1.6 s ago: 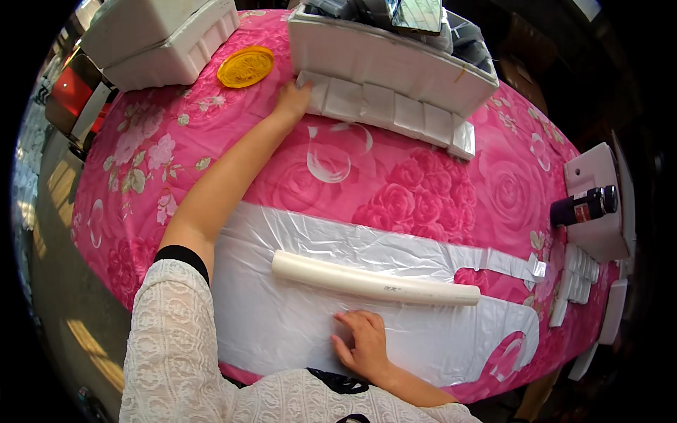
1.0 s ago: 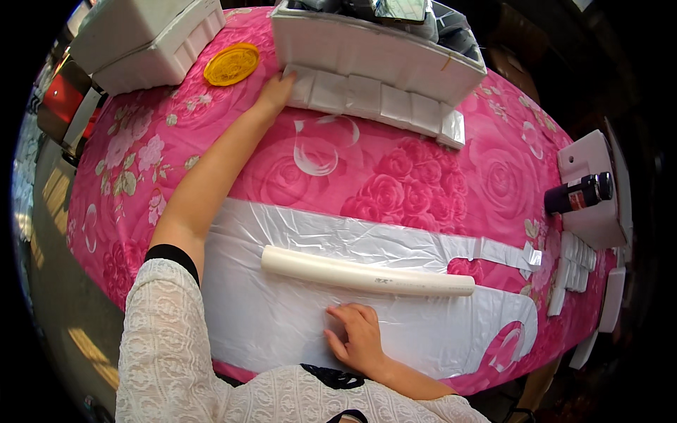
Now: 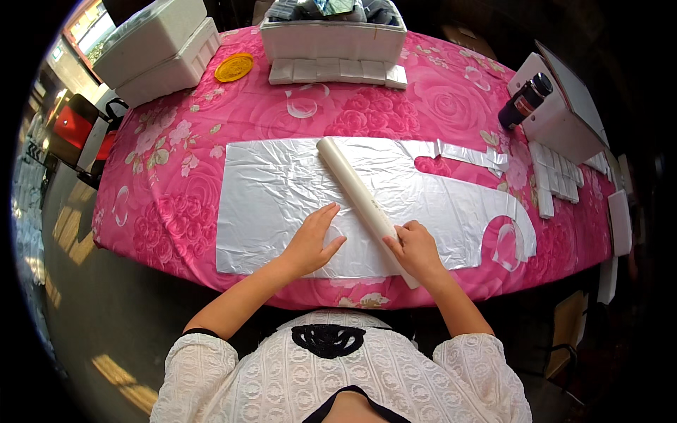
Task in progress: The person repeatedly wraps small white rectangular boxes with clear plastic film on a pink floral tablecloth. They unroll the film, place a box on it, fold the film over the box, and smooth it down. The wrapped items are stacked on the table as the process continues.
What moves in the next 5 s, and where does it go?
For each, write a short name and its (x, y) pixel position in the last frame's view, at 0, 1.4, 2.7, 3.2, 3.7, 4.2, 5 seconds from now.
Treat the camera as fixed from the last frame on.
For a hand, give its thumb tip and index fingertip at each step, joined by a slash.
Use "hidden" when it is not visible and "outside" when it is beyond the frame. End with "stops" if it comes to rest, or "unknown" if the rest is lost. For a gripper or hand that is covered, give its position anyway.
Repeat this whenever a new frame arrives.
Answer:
white plastic tube: (367, 208) (418, 238) (409, 236) (409, 236) (409, 236) (409, 236) (386, 236)
translucent white plastic bag: (344, 203) (390, 221) (347, 217) (346, 211) (348, 212) (339, 212) (323, 213)
left hand: (341, 239)/(338, 206) (353, 225)/(353, 230) (392, 233)/(394, 201) (392, 237)/(394, 203) (394, 237)/(396, 203) (397, 235)/(397, 201) (287, 262)/(285, 235)
right hand: (387, 239)/(395, 225) (400, 292)/(414, 288) (404, 303)/(419, 302) (409, 148)/(405, 156) (544, 149)/(539, 139) (237, 220)/(248, 194) (372, 267)/(359, 247)

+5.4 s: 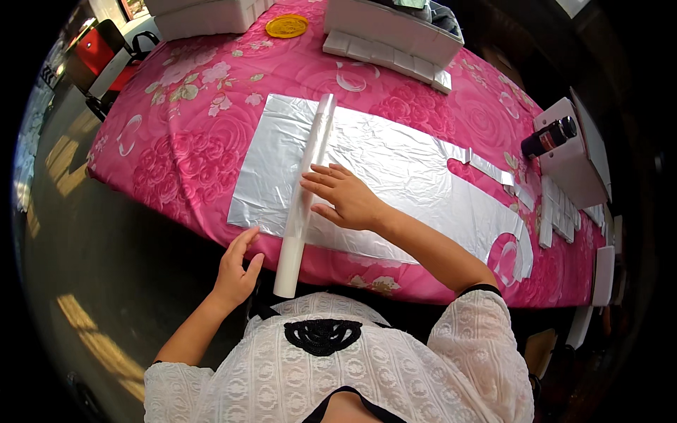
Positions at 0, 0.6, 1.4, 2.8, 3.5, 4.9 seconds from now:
white plastic tube: (304, 195) (266, 184) (353, 203) (324, 246) (341, 251) (397, 235)
translucent white plastic bag: (301, 171) (271, 151) (374, 170) (346, 225) (386, 204) (376, 212)
left hand: (261, 257)/(256, 230) (266, 269)/(273, 258) (328, 275)/(336, 264) (303, 279)/(303, 285) (302, 264)/(307, 240) (352, 282)/(375, 260)
right hand: (312, 211)/(299, 186) (255, 168)/(273, 143) (353, 178)/(353, 173) (386, 178)/(385, 184) (431, 161)/(430, 165) (414, 244)/(409, 222)

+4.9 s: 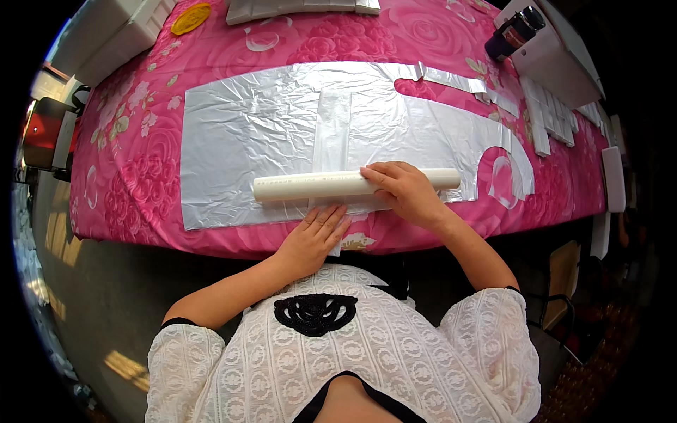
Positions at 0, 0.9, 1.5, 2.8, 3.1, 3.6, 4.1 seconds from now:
white plastic tube: (357, 184) (332, 97) stops
translucent white plastic bag: (331, 164) (331, 179) (330, 147) (335, 176) (331, 159) (338, 158) (340, 159)
left hand: (329, 246)/(346, 217) (323, 250)/(338, 231) (317, 180)/(309, 153) (325, 210)/(330, 185) (320, 169)/(305, 143) (351, 186)/(338, 141) (357, 190)/(328, 134)
right hand: (382, 188)/(367, 166) (354, 216)/(330, 196) (346, 170)/(348, 173) (356, 187)/(344, 182) (344, 162)/(351, 170) (341, 155)/(354, 169) (350, 177)/(361, 170)

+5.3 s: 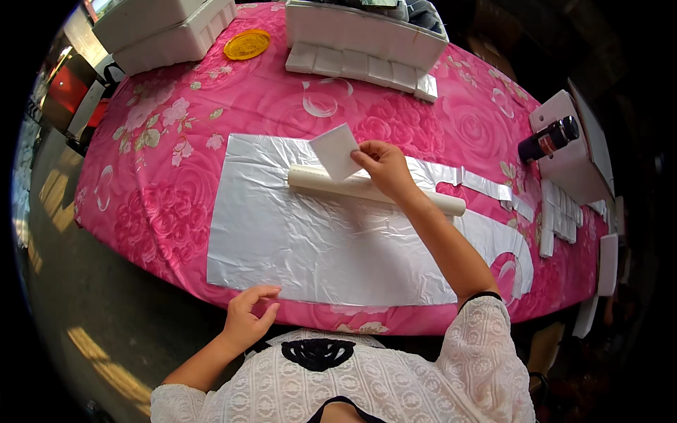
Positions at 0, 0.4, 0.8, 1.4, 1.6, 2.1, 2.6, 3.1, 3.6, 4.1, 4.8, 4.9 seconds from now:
white plastic tube: (376, 189) (376, 189) (380, 241) (425, 259) (425, 258) (439, 266) (415, 257) stops
translucent white plastic bag: (337, 152) (375, 121) stops
translucent white plastic bag: (354, 227) (354, 227) (354, 227) (369, 222) (374, 223) (401, 238) (349, 226) (377, 246) (359, 235) (360, 229) (362, 222) (361, 223)
left hand: (277, 307)/(278, 292) (292, 309)/(296, 294) (369, 293)/(378, 251) (414, 304)/(428, 266) (413, 302)/(428, 265) (413, 267)/(410, 265) (286, 222)/(287, 222) (348, 237)/(366, 219) (398, 269)/(404, 234) (398, 270)/(404, 235) (386, 276)/(390, 241) (367, 287)/(374, 258)
right hand: (355, 158)/(354, 156) (390, 165)/(395, 151) (401, 280)/(405, 257) (518, 251)/(520, 247) (519, 251)/(522, 251) (399, 311)/(406, 301) (398, 329)/(410, 332) (405, 331)/(413, 332) (412, 275)/(421, 285) (477, 163)/(466, 159) (291, 260)/(294, 200) (283, 259)/(284, 200)

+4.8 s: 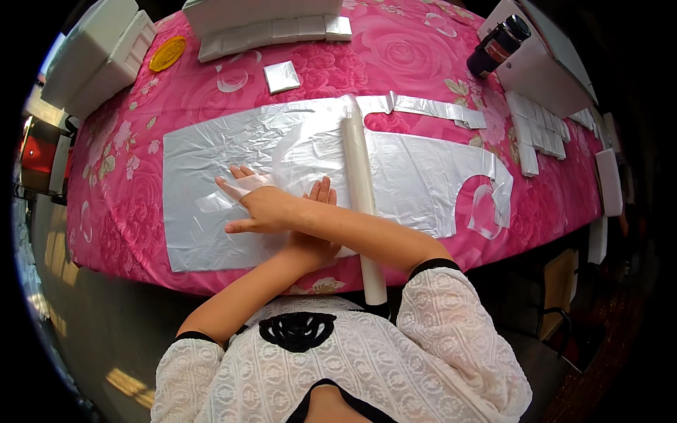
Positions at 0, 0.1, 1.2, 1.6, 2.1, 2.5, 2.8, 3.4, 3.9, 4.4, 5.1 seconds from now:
white plastic tube: (363, 203) (363, 203) (363, 203) (362, 204) (249, 220) (200, 222) (185, 225) (226, 192) (255, 252) (258, 256) (262, 296)
translucent white plastic bag: (291, 178) (292, 179) (284, 190) (278, 193) (227, 203) (192, 192) (177, 191) (222, 153) (269, 218) (267, 227) (335, 172)
left hand: (338, 228)/(329, 190) (320, 243)/(318, 212) (231, 207)/(212, 190) (170, 230)/(156, 220) (171, 256)/(161, 242) (215, 291)/(195, 277) (209, 302)/(212, 285) (235, 289)/(257, 266) (240, 294)/(259, 293) (251, 310)/(252, 301) (226, 328)/(233, 309)
right hand: (227, 232)/(219, 176) (222, 234)/(213, 179) (522, 112)/(495, 107) (378, 219)/(376, 181) (243, 308)/(226, 285) (192, 248)/(175, 226) (174, 228)/(182, 187) (199, 216)/(212, 190) (284, 150)/(295, 141) (282, 169)/(286, 171) (379, 108)/(379, 114)

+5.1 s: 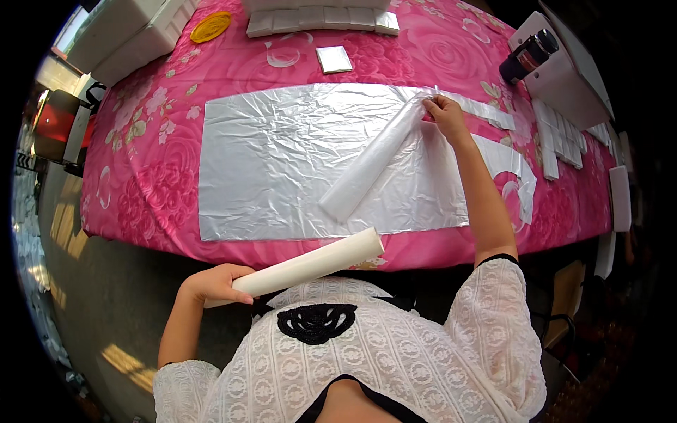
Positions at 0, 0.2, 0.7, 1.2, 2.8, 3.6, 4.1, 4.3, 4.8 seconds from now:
white plastic tube: (296, 272) (315, 215) (333, 189) (413, 140) (342, 111) stops
translucent white plastic bag: (376, 157) (345, 173) (344, 166) (337, 189) (337, 197) (335, 161) (336, 162) (338, 165) (331, 177)
left hand: (256, 302)/(264, 284) (285, 238)/(287, 208) (338, 271)/(339, 220) (345, 281)/(349, 232) (323, 243)/(331, 210) (346, 225)/(334, 180) (325, 202)/(329, 192) (328, 211)/(328, 201) (324, 193)/(311, 167)
right hand: (423, 101)/(421, 106) (380, 107)/(380, 112) (372, 106)/(374, 103) (417, 157)/(421, 136) (355, 218)/(341, 204) (347, 184)/(355, 180) (355, 180)/(340, 162) (360, 182)/(343, 173) (351, 185)/(351, 188)

